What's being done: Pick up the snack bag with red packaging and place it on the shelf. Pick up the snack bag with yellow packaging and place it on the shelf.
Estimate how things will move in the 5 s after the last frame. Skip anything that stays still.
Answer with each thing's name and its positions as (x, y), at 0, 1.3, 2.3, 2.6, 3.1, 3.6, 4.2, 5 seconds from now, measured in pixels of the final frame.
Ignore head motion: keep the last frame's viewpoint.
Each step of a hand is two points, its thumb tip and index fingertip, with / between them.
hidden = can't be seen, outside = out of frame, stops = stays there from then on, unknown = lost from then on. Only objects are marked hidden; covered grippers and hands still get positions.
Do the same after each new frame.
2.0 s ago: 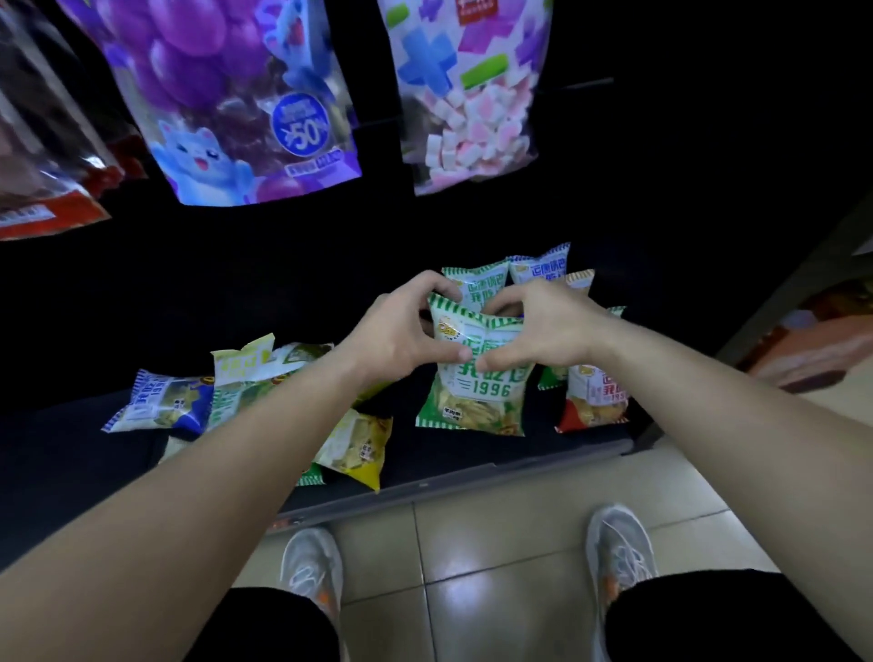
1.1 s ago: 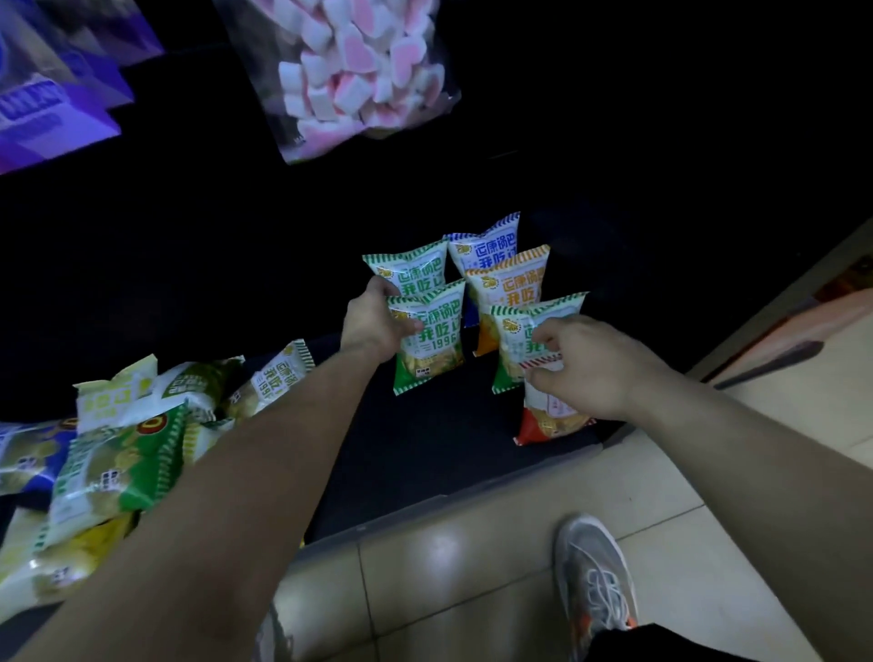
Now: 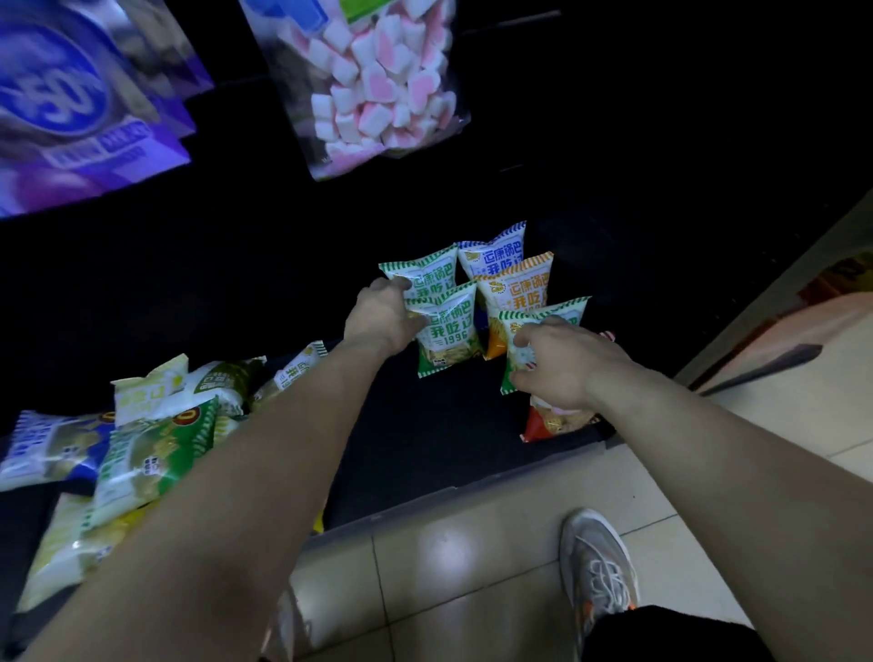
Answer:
yellow and white snack bag: (229, 429) (252, 483) (264, 415) (304, 427) (364, 396) (448, 370) (462, 368) (463, 362)
left hand: (426, 317)/(404, 280) (136, 479)/(127, 437) (183, 446)/(169, 364) (281, 468)/(274, 366) (362, 405)/(345, 347) (449, 378)/(438, 330) (465, 368)/(452, 322) (199, 471)/(183, 416)
right hand: (509, 371)/(517, 341) (258, 499)/(275, 428) (273, 463)/(289, 353) (313, 489)/(335, 366) (470, 381)/(483, 314) (530, 348)/(539, 309) (520, 358)/(525, 324) (338, 424)/(345, 372)

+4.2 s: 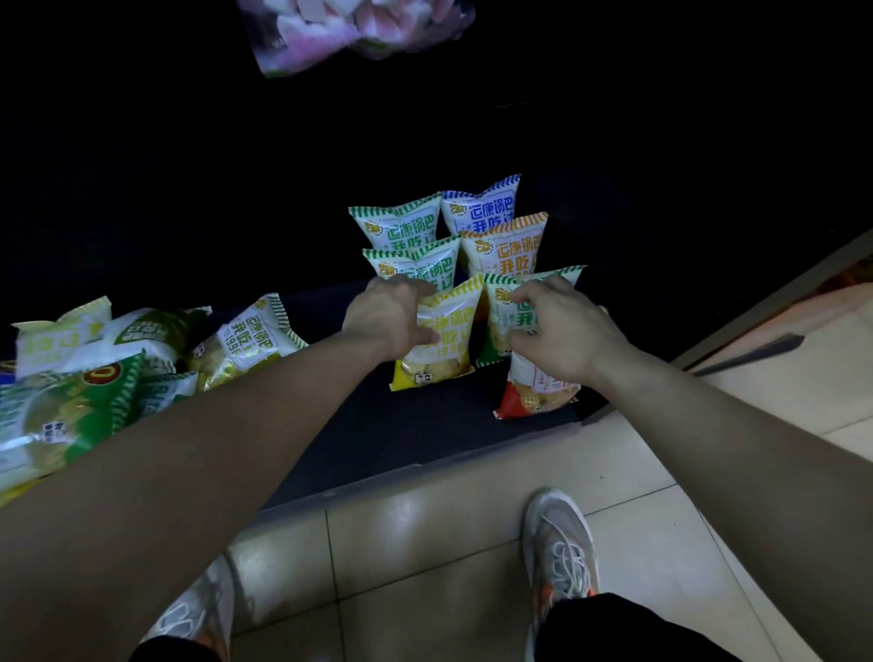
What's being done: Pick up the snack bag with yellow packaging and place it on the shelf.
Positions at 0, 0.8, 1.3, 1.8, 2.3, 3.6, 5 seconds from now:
olive and white snack bag: (245, 343) (245, 343) (245, 343) (233, 351) (321, 367) (462, 394) (450, 398)
green and white snack bag: (61, 416) (61, 416) (61, 416) (61, 416) (61, 416) (61, 416) (37, 427)
left hand: (440, 335)/(430, 282) (94, 447)/(79, 375) (97, 412)/(81, 344) (119, 390)/(99, 320) (219, 412)/(105, 208) (457, 410)/(424, 355) outside
right hand: (505, 329)/(513, 290) (284, 394)/(297, 331) (251, 350)/(299, 331) (233, 347)/(260, 322) (349, 365)/(351, 305) (582, 398)/(580, 340) (50, 452)/(119, 412)

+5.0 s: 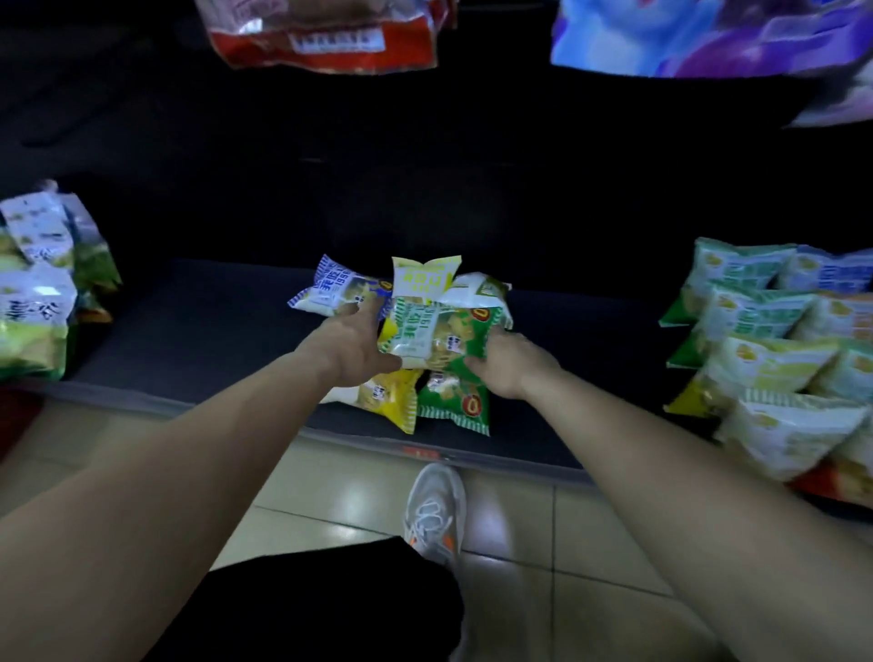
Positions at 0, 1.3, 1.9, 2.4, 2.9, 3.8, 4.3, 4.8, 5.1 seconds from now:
green and white snack bag: (439, 334) (611, 342) (696, 426) (742, 346) (656, 312) (648, 280) (640, 274) stops
left hand: (400, 359)/(377, 290) (566, 382)/(539, 304) (671, 441)/(667, 371) (730, 371)/(702, 296) (654, 315)/(638, 260) (633, 281)/(641, 242) (647, 273)/(649, 219) (476, 366)/(471, 308) (437, 367)/(427, 311)
right hand: (462, 355)/(490, 344) (668, 332)/(677, 297) (743, 418)/(738, 306) (756, 380)/(768, 315) (795, 324)/(807, 296) (770, 320)/(777, 303) (791, 299)/(800, 264) (588, 356)/(592, 313) (500, 378)/(510, 350)

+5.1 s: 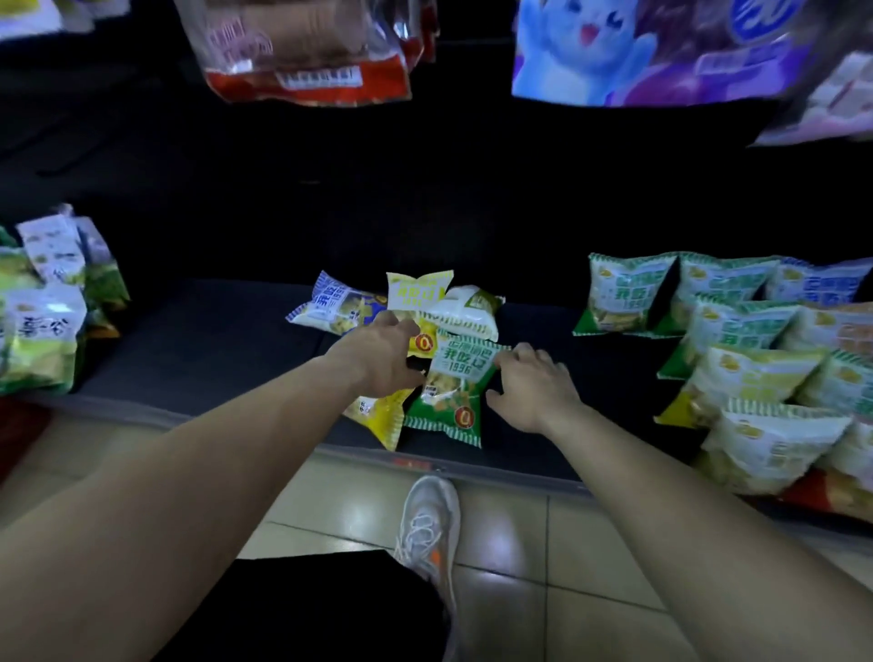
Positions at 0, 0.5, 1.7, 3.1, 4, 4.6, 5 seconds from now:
green and white snack bag: (456, 386) (453, 389) (713, 450) (635, 339) (633, 322) stops
yellow and white snack bag: (381, 412) (381, 412) (381, 412) (381, 412) (381, 412) (381, 412) (356, 387)
left hand: (422, 378)/(414, 324) (421, 385)/(412, 338) (686, 445)/(681, 372) (630, 322)/(619, 289) (628, 338)/(612, 279) (365, 416)/(356, 361) (337, 411)/(329, 366)
right hand: (486, 389)/(497, 362) (475, 362)/(494, 354) (738, 410)/(755, 393) (776, 380)/(777, 357) (744, 372)/(742, 346) (515, 395)/(523, 365) (375, 387)/(403, 358)

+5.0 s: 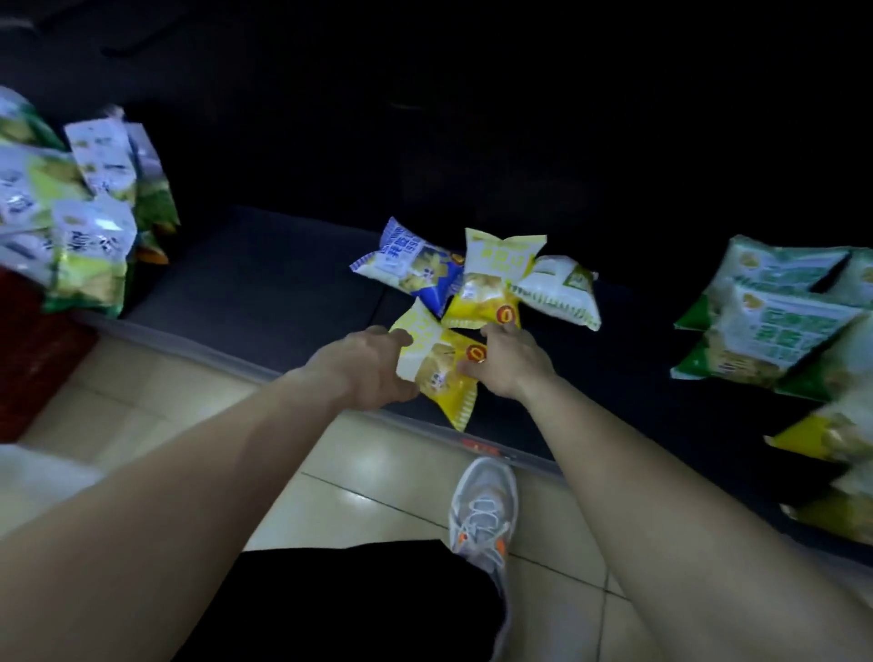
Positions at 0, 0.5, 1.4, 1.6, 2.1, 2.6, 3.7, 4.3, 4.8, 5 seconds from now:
yellow and white snack bag: (439, 362) (441, 364) (844, 456) outside (864, 413) (774, 400) (796, 398) (784, 380) stops
left hand: (418, 387)/(408, 333) (411, 381)/(396, 343) (776, 468)/(734, 369) outside/(862, 356) (872, 445)/(839, 322) (779, 425)/(778, 350) (824, 384)/(818, 302) (542, 368)/(520, 287) (516, 322)/(499, 267) (511, 330)/(496, 276)
right hand: (456, 362)/(485, 332) (438, 379)/(479, 355) (868, 557)/outside outside outside outside outside (692, 379)/(698, 316) (553, 329)/(568, 275) (550, 314)/(555, 268)

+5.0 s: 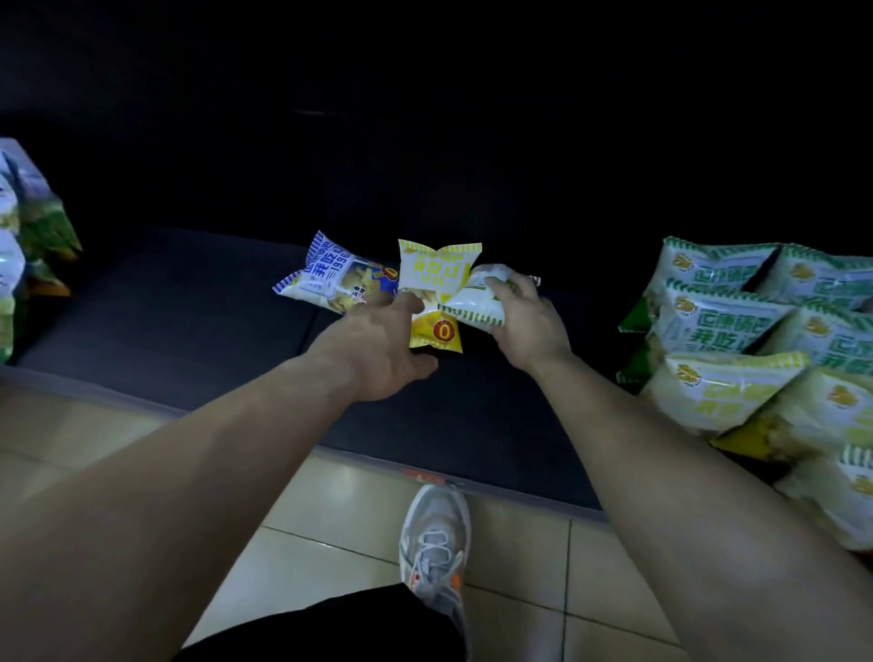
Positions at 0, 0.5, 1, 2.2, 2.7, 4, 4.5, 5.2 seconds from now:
olive and white snack bag: (484, 296) (530, 342) (537, 353) (785, 508) (744, 488) (720, 473) stops
yellow and white snack bag: (435, 293) (435, 293) (435, 293) (435, 293) (435, 293) (435, 293) (428, 294) (457, 345)
left hand: (436, 357)/(419, 297) (443, 368)/(426, 303) (471, 349)/(455, 273) (787, 531)/(747, 424) (726, 496)/(701, 414) (392, 405)/(366, 303) (372, 354)/(356, 295) (411, 344)/(390, 274)
right hand: (488, 329)/(490, 279) (557, 315)/(555, 296) (540, 377)/(556, 295) outside outside (562, 384)/(579, 316) (431, 306)/(467, 303) (474, 381)/(488, 331)

